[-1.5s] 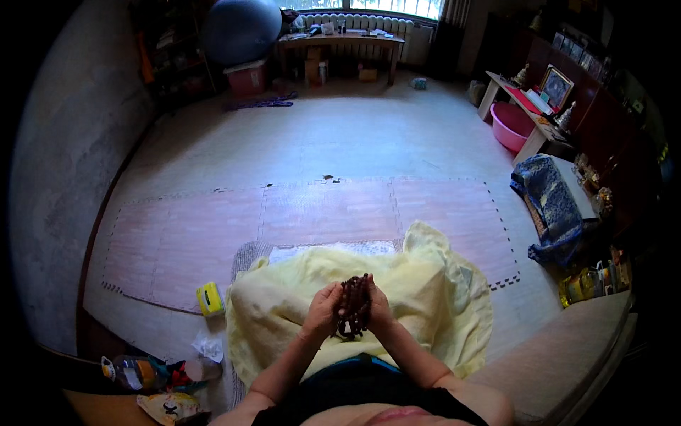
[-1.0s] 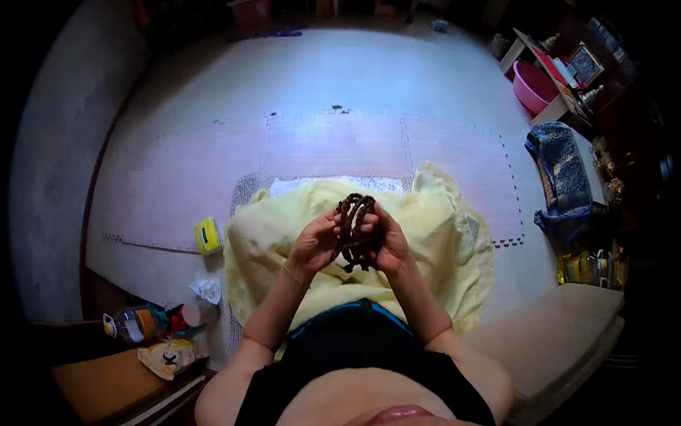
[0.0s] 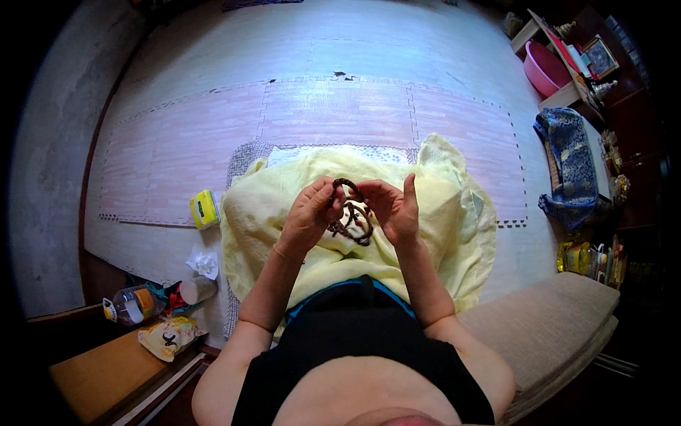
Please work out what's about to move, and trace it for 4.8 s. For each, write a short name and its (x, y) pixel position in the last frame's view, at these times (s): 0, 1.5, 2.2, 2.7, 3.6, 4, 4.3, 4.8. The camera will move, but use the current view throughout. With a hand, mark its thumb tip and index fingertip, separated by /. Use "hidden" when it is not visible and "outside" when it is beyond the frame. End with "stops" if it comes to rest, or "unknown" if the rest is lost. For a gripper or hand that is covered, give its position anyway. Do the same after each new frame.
dark brown prayer bead string: (350, 213) (360, 219) (323, 212) (350, 221) (344, 217) (329, 198) (332, 190) (349, 214)
left hand: (327, 178)/(338, 189) (351, 211)/(359, 221) (237, 179)/(248, 189) (345, 193)/(351, 202) (299, 184)/(308, 201) (246, 172)/(253, 181) (252, 170)/(262, 175) (344, 197)/(344, 210)
right hand: (415, 172)/(361, 181) (391, 184)/(385, 188) (393, 189)/(387, 204) (360, 215)/(359, 220) (390, 197)/(394, 211) (426, 182)/(419, 196) (425, 174)/(414, 180) (353, 215)/(352, 212)

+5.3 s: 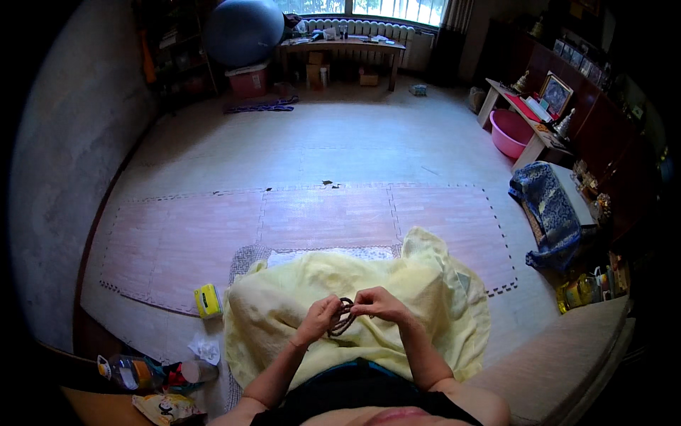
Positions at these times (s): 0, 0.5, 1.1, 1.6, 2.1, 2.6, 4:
dark brown prayer bead string: (342, 316) (335, 299) (330, 305) (344, 309) (343, 304) (349, 296) (350, 299)
left hand: (337, 295)/(338, 308) (293, 276)/(303, 284) (327, 282)/(333, 290) (332, 287)/(340, 296) (320, 286)/(327, 293) (332, 281)/(332, 289) (331, 281)/(337, 287)
right hand: (353, 305)/(358, 308) (404, 272)/(397, 285) (337, 316)/(332, 310) (342, 306)/(344, 280) (360, 292)/(352, 296) (363, 270)/(361, 286) (365, 276)/(360, 289)

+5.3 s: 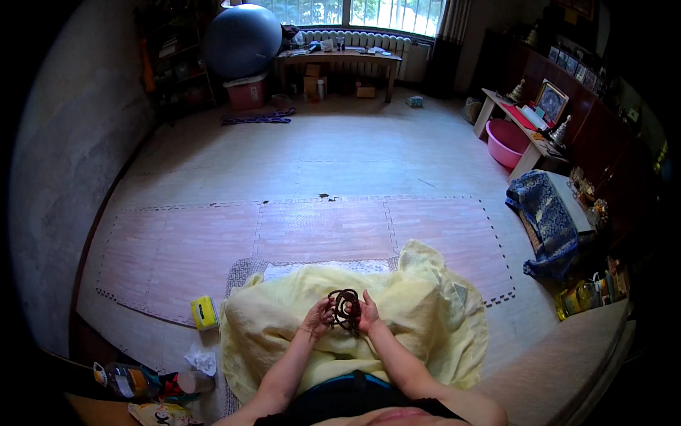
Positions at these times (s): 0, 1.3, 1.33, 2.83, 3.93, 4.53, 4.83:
dark brown prayer bead string: (345, 310) (346, 314) (346, 314) (332, 325) (344, 315) stops
left hand: (327, 297)/(332, 297) (324, 293)/(326, 303) (324, 293)/(326, 303) (310, 302)/(318, 306) (325, 278)/(335, 280) (318, 277)/(321, 288) (318, 277)/(319, 290)
right hand: (367, 287)/(348, 294) (357, 291)/(350, 301) (358, 290)/(350, 302) (351, 309)/(347, 314) (362, 277)/(353, 286) (354, 283)/(349, 286) (356, 281)/(354, 290)

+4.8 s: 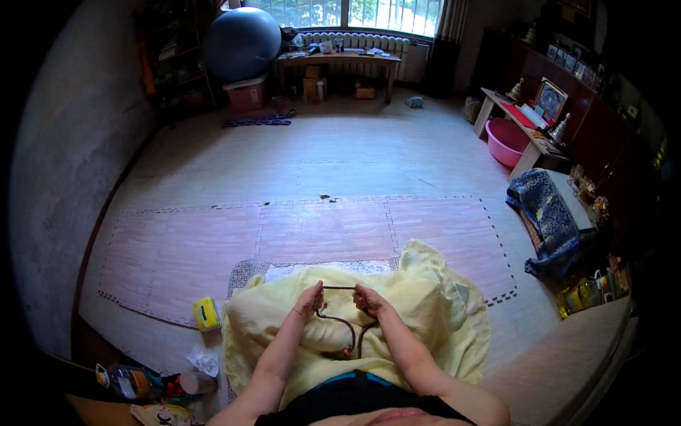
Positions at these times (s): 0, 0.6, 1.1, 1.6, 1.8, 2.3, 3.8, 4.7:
left hand: (320, 278)/(321, 290) (329, 287)/(327, 292) (330, 295)/(335, 291) (315, 279)/(319, 276) (314, 278)/(320, 279) (321, 280)/(321, 290) (316, 283)/(319, 280) (324, 283)/(318, 292)
right hand: (357, 281)/(356, 290) (371, 271)/(369, 286) (367, 274)/(362, 283) (349, 294)/(344, 291) (351, 290)/(348, 293) (366, 274)/(366, 291) (351, 291)/(347, 291) (365, 276)/(366, 288)

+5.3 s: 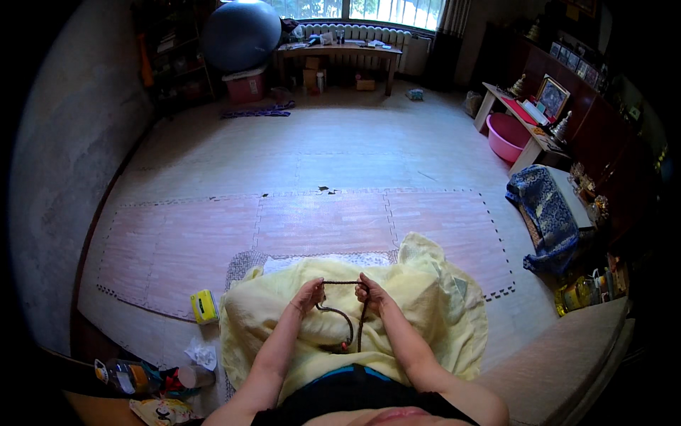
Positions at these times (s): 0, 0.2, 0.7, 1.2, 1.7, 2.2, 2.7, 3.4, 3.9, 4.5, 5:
left hand: (322, 275)/(318, 285) (322, 276)/(317, 284) (322, 275)/(318, 285) (323, 276)/(317, 285) (320, 277)/(324, 283) (312, 276)/(315, 286) (322, 291)/(328, 290) (312, 277)/(317, 274) (318, 281)/(317, 287) (318, 282)/(320, 286) (314, 285)/(318, 281)
right hand: (363, 269)/(363, 282) (363, 270)/(363, 282) (362, 270)/(362, 280) (376, 263)/(366, 281) (372, 264)/(365, 279) (363, 272)/(361, 277) (370, 267)/(365, 275) (351, 289)/(347, 288) (362, 271)/(361, 285) (370, 265)/(362, 280) (352, 286)/(347, 284)

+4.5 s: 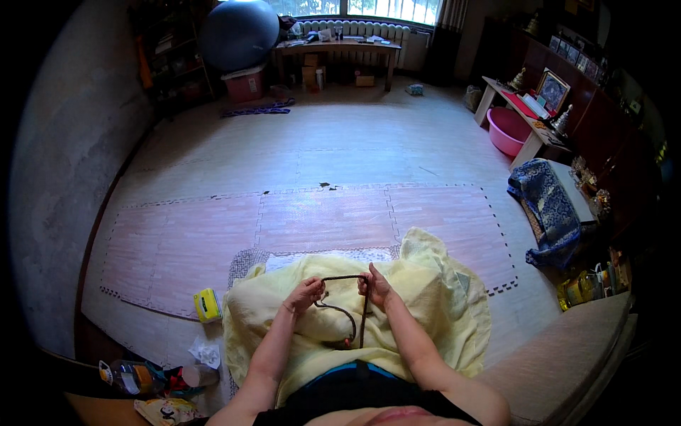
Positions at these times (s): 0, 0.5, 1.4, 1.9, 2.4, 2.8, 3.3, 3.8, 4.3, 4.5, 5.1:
left hand: (321, 279)/(322, 283) (317, 282)/(320, 278) (320, 277)/(321, 287) (323, 277)/(320, 290) (326, 282)/(318, 289) (327, 283)/(319, 287) (307, 269)/(312, 275) (278, 269)/(282, 272) (324, 280)/(327, 284) (330, 286)/(333, 291) (297, 273)/(300, 278)
right hand: (372, 260)/(365, 276) (354, 282)/(349, 280) (358, 274)/(359, 282) (375, 259)/(367, 283) (357, 273)/(364, 283) (354, 278)/(356, 281) (372, 261)/(350, 275) (357, 278)/(358, 287) (342, 296)/(343, 301) (343, 296)/(345, 302) (373, 273)/(372, 286)

